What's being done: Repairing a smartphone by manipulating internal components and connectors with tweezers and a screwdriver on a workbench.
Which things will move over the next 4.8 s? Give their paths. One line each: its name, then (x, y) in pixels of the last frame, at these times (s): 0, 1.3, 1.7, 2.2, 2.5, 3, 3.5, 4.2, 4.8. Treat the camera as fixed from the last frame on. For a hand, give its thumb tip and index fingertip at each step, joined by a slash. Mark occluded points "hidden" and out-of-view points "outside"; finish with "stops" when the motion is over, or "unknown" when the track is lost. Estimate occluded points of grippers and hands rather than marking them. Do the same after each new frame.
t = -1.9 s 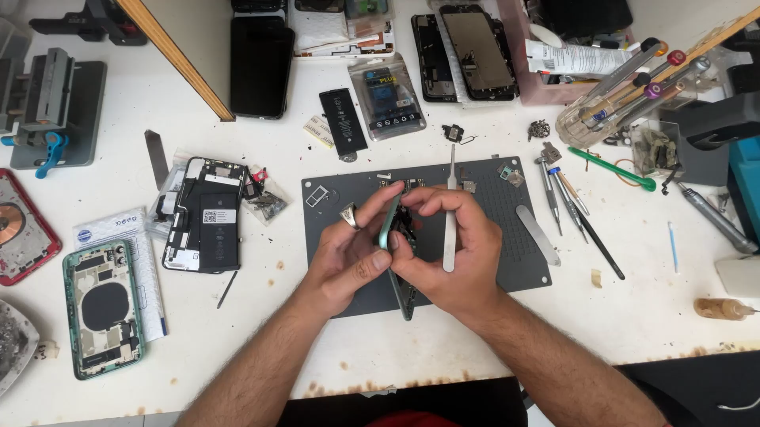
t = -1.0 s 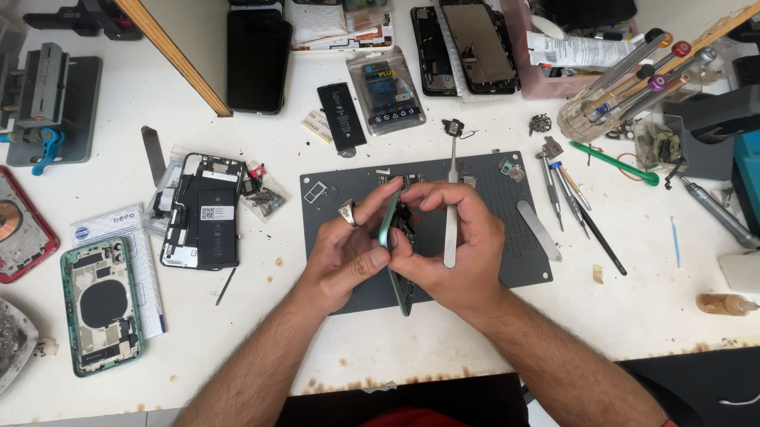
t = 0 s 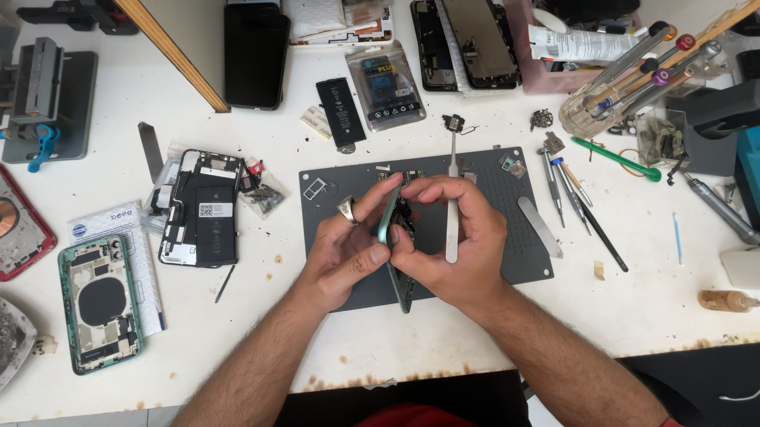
green phone back housing: (395, 246) (394, 245) (393, 244) (393, 245) (377, 236) (354, 225) (371, 229) stops
silver tweezers: (452, 204) (452, 203) (453, 203) (453, 203) (456, 193) (454, 186) (452, 198) (444, 199) (446, 195)
left hand: (389, 249)/(397, 179) (389, 250)/(395, 179) (390, 251)/(394, 179) (390, 247)/(395, 178) (341, 205)/(376, 157) (313, 164)/(378, 167) (322, 184)/(366, 176) (332, 190)/(380, 182) (334, 192)/(377, 185)
right hand: (392, 225)/(423, 203) (393, 225)/(420, 200) (391, 225)/(420, 202) (391, 224)/(419, 201) (391, 214)/(423, 186) (405, 205)/(426, 184) (401, 212)/(408, 198) (394, 214)/(396, 201) (399, 213)/(402, 196)

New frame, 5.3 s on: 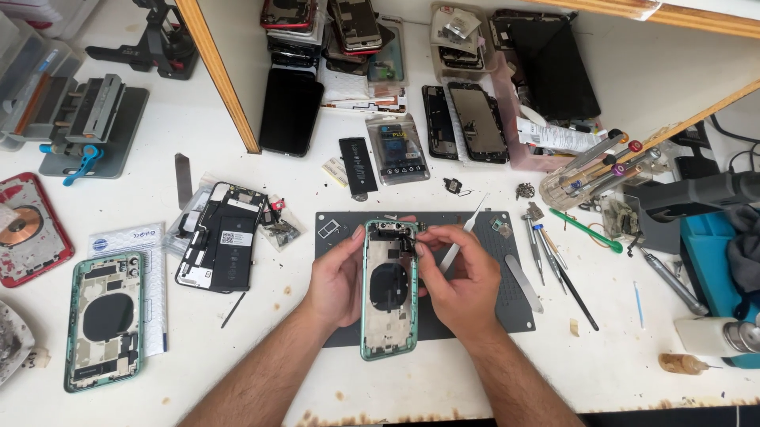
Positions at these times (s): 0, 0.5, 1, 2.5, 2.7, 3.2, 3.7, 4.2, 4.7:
green phone back housing: (389, 287) (392, 287) (397, 301) (398, 306) (398, 307) (394, 307) (387, 300) (388, 308) (389, 306)
silver tweezers: (463, 234) (446, 238) (463, 232) (472, 232) (472, 233) (478, 239) (480, 238) (471, 238) (466, 235)
left hand: (367, 221)/(414, 220) (361, 221)/(406, 219) (372, 229)/(418, 233) (378, 234)/(428, 239) (376, 237)/(427, 237) (379, 237)/(433, 235) (379, 234)/(429, 232) (423, 286)/(430, 267) (418, 291)/(420, 258)
right hand: (415, 249)/(426, 231) (397, 269)/(414, 231) (419, 255)/(426, 237) (424, 254)/(435, 233) (422, 256)/(433, 234) (428, 258)/(441, 237) (431, 256)/(446, 233) (424, 256)/(437, 235) (422, 255)/(432, 233)

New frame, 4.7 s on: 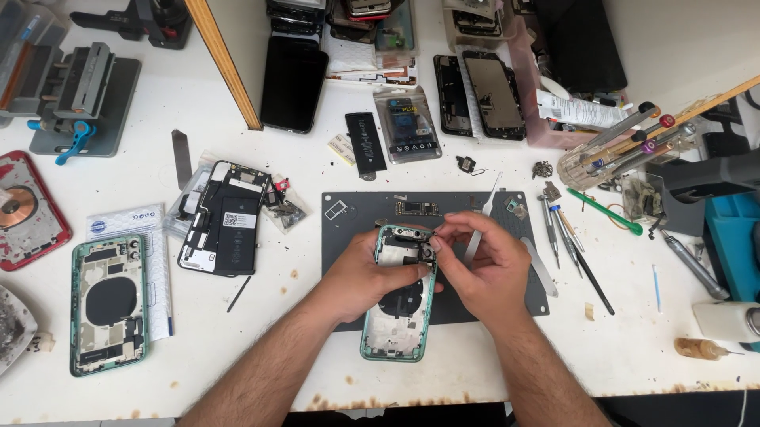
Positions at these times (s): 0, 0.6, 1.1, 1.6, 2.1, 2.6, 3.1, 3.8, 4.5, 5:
green phone back housing: (400, 293) (400, 292) (402, 293) (402, 293) (401, 292) (392, 279) stops
silver tweezers: (483, 218) (482, 217) (482, 218) (482, 217) (479, 215) (484, 220) (566, 228) (566, 272) (554, 268) (554, 268)
black tweezers: (591, 275) (591, 275) (591, 275) (591, 275) (591, 275) (591, 275) (591, 275) (591, 275) (595, 266) (612, 269)
left hand: (432, 277)/(433, 242) (435, 280)/(442, 243) (422, 270)/(430, 234) (428, 270)/(434, 238) (432, 265)/(439, 237) (414, 256)/(428, 229) (386, 240)/(414, 222) (375, 226)/(426, 226) (383, 223)/(422, 233) (383, 237)/(424, 256)
right hand: (435, 239)/(447, 216) (435, 240)/(448, 216) (437, 239)/(450, 214) (437, 239)/(450, 213) (436, 239)/(450, 211) (491, 229)/(472, 203) (566, 236)/(579, 224) (564, 286)/(552, 276) (590, 283)/(590, 269) (610, 262)/(634, 244)

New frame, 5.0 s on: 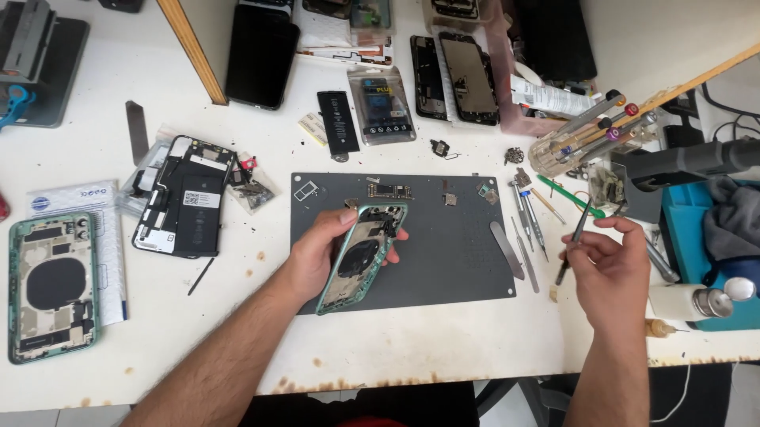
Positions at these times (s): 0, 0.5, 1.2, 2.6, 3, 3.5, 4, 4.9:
green phone back housing: (361, 257) (361, 256) (364, 257) (368, 259) (368, 258) (367, 257) (367, 257) (350, 233)
black tweezers: (574, 241) (534, 228) (465, 227) (456, 216) (454, 214) (461, 211) (463, 213) (516, 211)
left hand: (354, 216)/(396, 237) (345, 220)/(396, 213) (351, 228)/(397, 204) (362, 235)/(399, 206) (361, 234)/(400, 206) (359, 234)/(399, 204) (358, 233)/(397, 205) (325, 173)/(373, 194)
right hand: (576, 245)/(599, 228) (494, 235)/(484, 219) (449, 245)/(441, 234) (453, 235)/(441, 227) (455, 234)/(442, 225) (459, 230)/(446, 222) (461, 232)/(448, 222) (516, 227)/(504, 217)

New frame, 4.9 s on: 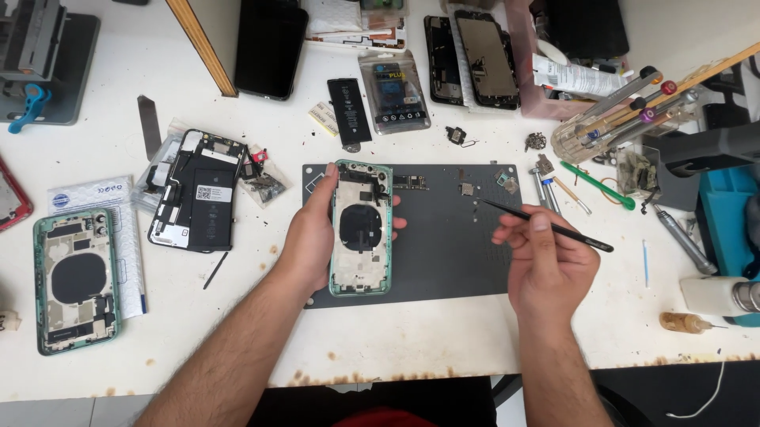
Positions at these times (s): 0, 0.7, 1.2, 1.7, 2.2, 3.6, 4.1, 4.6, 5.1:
green phone back housing: (361, 228) (320, 264) (256, 271) (292, 224) (300, 211) (294, 218) stops
green phone back housing: (77, 280) (77, 280) (77, 280) (77, 280) (77, 280) (80, 277) (85, 275) (197, 260) (411, 224)
black tweezers: (547, 227) (549, 240) (547, 243) (540, 240) (543, 242) (542, 244) (538, 243) (541, 244) (553, 253)
left hand: (334, 167)/(385, 186) (307, 219)/(305, 212) (270, 247)/(228, 221) (303, 206)/(247, 172) (334, 203)/(249, 158) (143, 281)/(48, 308) (126, 286)/(55, 307) (237, 309)/(166, 281) (400, 268)/(393, 201)
right hand: (538, 219)/(524, 209) (537, 233)/(525, 223) (533, 235)/(522, 226) (530, 233)/(516, 226) (531, 234)/(517, 225) (530, 233)/(516, 227) (527, 237)/(513, 228) (531, 237)/(515, 228) (542, 245)/(533, 236)

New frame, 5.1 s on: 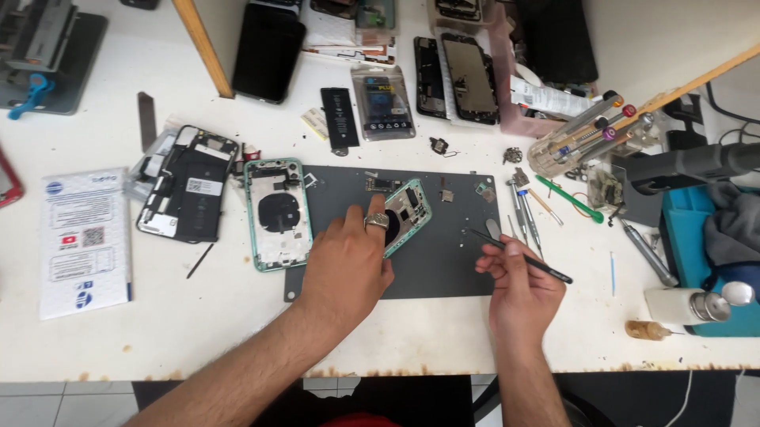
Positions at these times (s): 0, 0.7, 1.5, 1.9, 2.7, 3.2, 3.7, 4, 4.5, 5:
black tweezers: (520, 255) (488, 250) (493, 237) (473, 246) (529, 231) (446, 262) (439, 263) (436, 270) (513, 231) (558, 247)
right hand: (511, 247)/(503, 238) (473, 242)/(466, 236) (474, 232)/(468, 226) (466, 248)/(461, 236) (523, 225)/(496, 235) (438, 259)/(428, 242) (440, 256)/(429, 243) (433, 256)/(425, 248) (507, 243)/(506, 223) (562, 256)/(564, 241)

